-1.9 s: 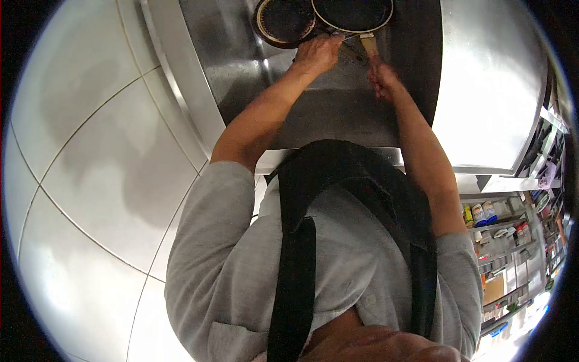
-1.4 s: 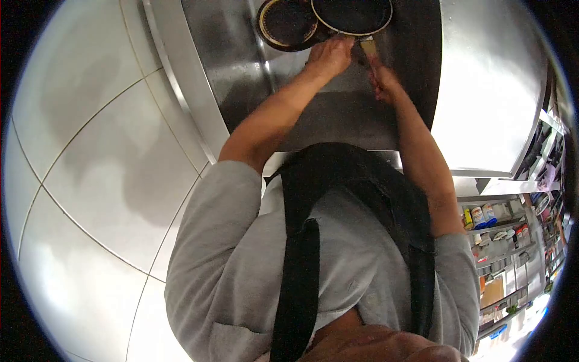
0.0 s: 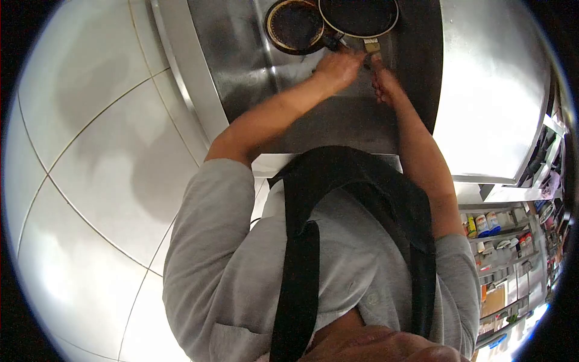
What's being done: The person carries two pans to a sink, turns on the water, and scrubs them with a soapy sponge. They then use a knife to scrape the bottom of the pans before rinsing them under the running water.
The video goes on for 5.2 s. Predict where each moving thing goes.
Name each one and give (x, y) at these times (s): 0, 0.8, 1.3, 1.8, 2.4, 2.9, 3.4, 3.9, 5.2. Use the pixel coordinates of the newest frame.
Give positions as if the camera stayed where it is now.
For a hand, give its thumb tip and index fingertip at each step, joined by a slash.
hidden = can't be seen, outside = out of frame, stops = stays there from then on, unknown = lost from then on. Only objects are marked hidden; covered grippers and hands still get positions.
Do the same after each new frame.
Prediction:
black frying pan with pale rim and light wooden handle: (358, 13) (359, 14) (356, 12) (359, 9) (356, 7) outside outside outside (329, 14)
small knife with dark handle: (365, 54) (349, 45) (360, 42) (353, 39) (350, 35) (311, 19) (275, 13) (323, 38) (302, 7)
left hand: (351, 62)/(358, 51) (349, 51)/(349, 46) (353, 53)/(354, 45) (348, 50)/(348, 42) (350, 49)/(349, 40) (311, 27)/(311, 35) (276, 21)/(275, 20) (309, 47)/(309, 45) (323, 7)/(313, 5)
right hand: (375, 54)/(375, 76) (373, 55)/(373, 77) (371, 53)/(372, 75) (372, 50)/(370, 71) (368, 51)/(369, 69) (358, 33)/(350, 39) (324, 22)/(332, 33) (335, 59)/(336, 64) (334, 93)/(340, 91)

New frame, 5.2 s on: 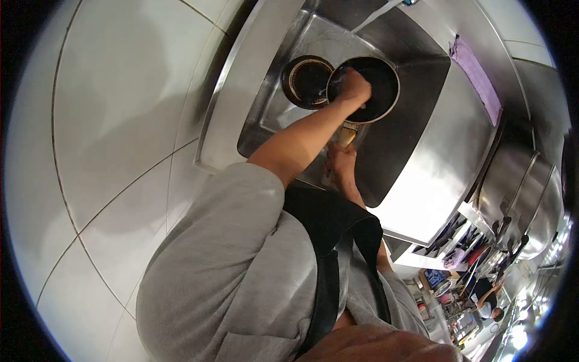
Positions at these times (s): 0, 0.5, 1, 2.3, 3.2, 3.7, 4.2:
black frying pan with pale rim and light wooden handle: (365, 91) (365, 92) (370, 88) (362, 84) (354, 75) (352, 75) (373, 67)
small knife with dark handle: (346, 73) (362, 65) (374, 61) (357, 42) (395, 79) (393, 106) (395, 99)
left hand: (361, 84)/(352, 77) (368, 75)/(361, 68) (370, 72)/(365, 59) (362, 64)/(367, 50) (372, 85)/(389, 76) (369, 99)/(394, 97) (370, 103)/(384, 93)
right hand: (334, 143)/(336, 144) (334, 144)/(336, 144) (339, 139)/(340, 142) (344, 144)/(348, 145) (362, 149)/(367, 147) (376, 151)/(382, 149) (377, 143)/(383, 143)

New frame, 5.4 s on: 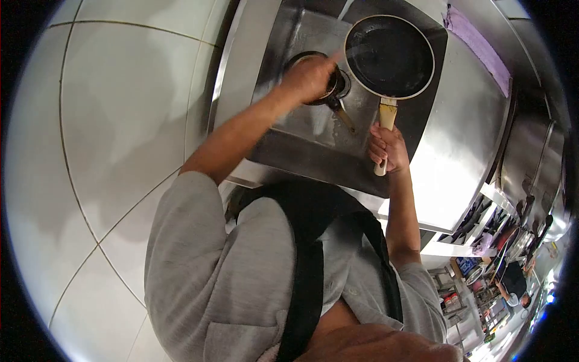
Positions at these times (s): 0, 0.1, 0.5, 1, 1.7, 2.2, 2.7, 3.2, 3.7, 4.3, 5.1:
black frying pan with pale rim and light wooden handle: (389, 58) (390, 63) (384, 67) (367, 72) (367, 64) (342, 62) (337, 57) (335, 58) (342, 48) (363, 50) (366, 55)
small knife with dark handle: (340, 55) (344, 54) (336, 50) (359, 37) (332, 35) (323, 17) (338, 12) (363, 22) (380, 53) (359, 89) (360, 88)
left hand: (334, 76)/(347, 60) (334, 79)/(348, 65) (342, 64)/(331, 47) (363, 60)/(359, 49) (355, 51)/(343, 36) (343, 37)/(336, 21) (339, 33)/(346, 16) (346, 54)/(370, 47) (353, 61)/(380, 59) (342, 99)/(354, 88) (348, 104)/(359, 89)
right hand: (376, 128)/(378, 127) (377, 132)/(379, 132) (366, 138)/(368, 138) (349, 136)/(352, 138) (349, 132)/(350, 133) (338, 131)/(340, 131) (349, 130)/(351, 128) (370, 126)/(373, 122) (385, 122)/(387, 120) (376, 111)/(377, 113) (371, 104)/(382, 113)

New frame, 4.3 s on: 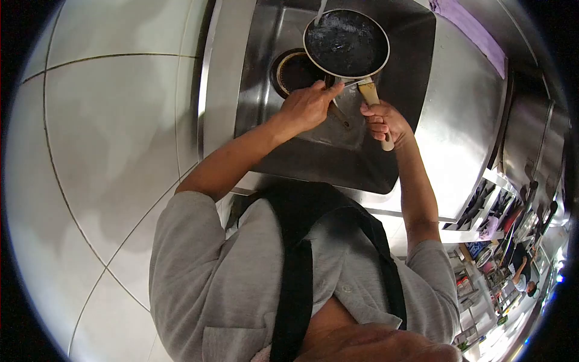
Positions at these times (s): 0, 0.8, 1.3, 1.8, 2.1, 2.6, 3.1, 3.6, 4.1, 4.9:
black frying pan with pale rim and light wooden handle: (346, 44) (351, 49) (359, 49) (363, 45) (367, 46) (370, 48) (374, 59) (356, 63) (354, 62) (370, 62)
small knife with dark handle: (346, 85) (347, 84) (346, 82) (347, 83) (353, 77) (346, 73) (318, 58) (338, 29) (335, 29) (315, 47)
left hand: (329, 98)/(341, 85) (336, 102)/(347, 85) (332, 99)/(341, 82) (327, 95)/(335, 81) (333, 90)/(339, 72) (329, 91)/(340, 75) (326, 63)/(315, 48) (348, 49)/(348, 46) (344, 43)/(345, 42) (324, 61)/(313, 48)
right hand: (365, 107)/(366, 108) (360, 100)/(372, 107) (363, 99)/(372, 105) (362, 95)/(368, 103) (366, 101)/(369, 106) (373, 114)/(373, 114) (368, 130)/(368, 128) (347, 132)/(351, 132) (347, 131)/(350, 131) (362, 133)/(362, 129)

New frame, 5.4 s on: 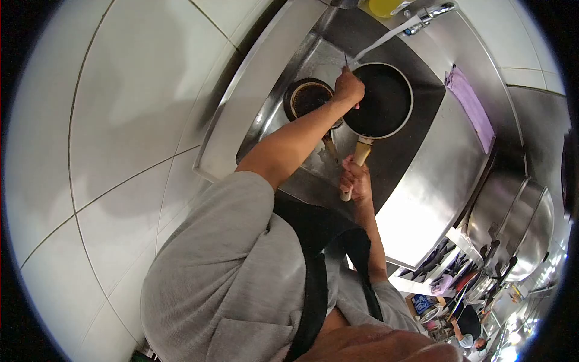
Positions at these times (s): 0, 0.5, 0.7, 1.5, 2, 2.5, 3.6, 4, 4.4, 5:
black frying pan with pale rim and light wooden handle: (376, 101) (360, 82) (352, 81) (370, 90) (391, 107) stops
small frying pan with burnt base and yellowed handle: (310, 102) (310, 102) (310, 102) (310, 102) (310, 102) (310, 110) (336, 67) (335, 78) (356, 97) (366, 99)
small knife with dark handle: (346, 66) (358, 49) (378, 66) (334, 66) (301, 85) (298, 86) (267, 99) (280, 71) (274, 50) (279, 46)
left hand: (364, 83)/(354, 70) (357, 67)/(358, 49) (361, 75)/(369, 59) (328, 76)/(332, 62) (296, 99)/(297, 83) (293, 101)/(293, 86) (264, 109)/(262, 93) (279, 79)/(279, 68) (278, 58)/(277, 41) (277, 57)/(274, 41)
right hand: (346, 161)/(347, 160) (345, 148)/(347, 148) (346, 149)/(347, 150) (358, 134)/(357, 136) (358, 25)/(348, 25) (320, 146)/(327, 149) (341, 90)/(331, 96) (330, 116)/(330, 122) (348, 149)/(347, 157) (352, 156)/(352, 164)

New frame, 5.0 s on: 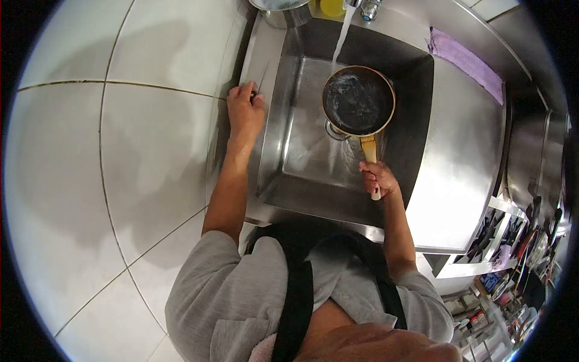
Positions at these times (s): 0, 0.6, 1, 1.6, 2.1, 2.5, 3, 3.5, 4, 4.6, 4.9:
small frying pan with burnt base and yellowed handle: (358, 101) (336, 136) (338, 142) (330, 146) (328, 148) (326, 149) (325, 146) (339, 123) stops
small knife with dark handle: (258, 87) (335, 120) (339, 123) (346, 151) (342, 143) (329, 126) (342, 155) (336, 154) stops
left hand: (260, 97)/(252, 84) (330, 125)/(328, 120) (336, 133)/(337, 128) (338, 149)/(339, 147) (337, 148)/(337, 147) (331, 139)/(331, 137) (338, 157)/(338, 155) (325, 163)/(330, 152) stops
right hand: (362, 162)/(365, 170) (355, 164)/(354, 184) (359, 168)/(358, 186) (354, 170)/(354, 186) (354, 169)/(356, 186) (354, 169)/(355, 186) (351, 173)/(355, 188) (351, 156)/(349, 171) stops

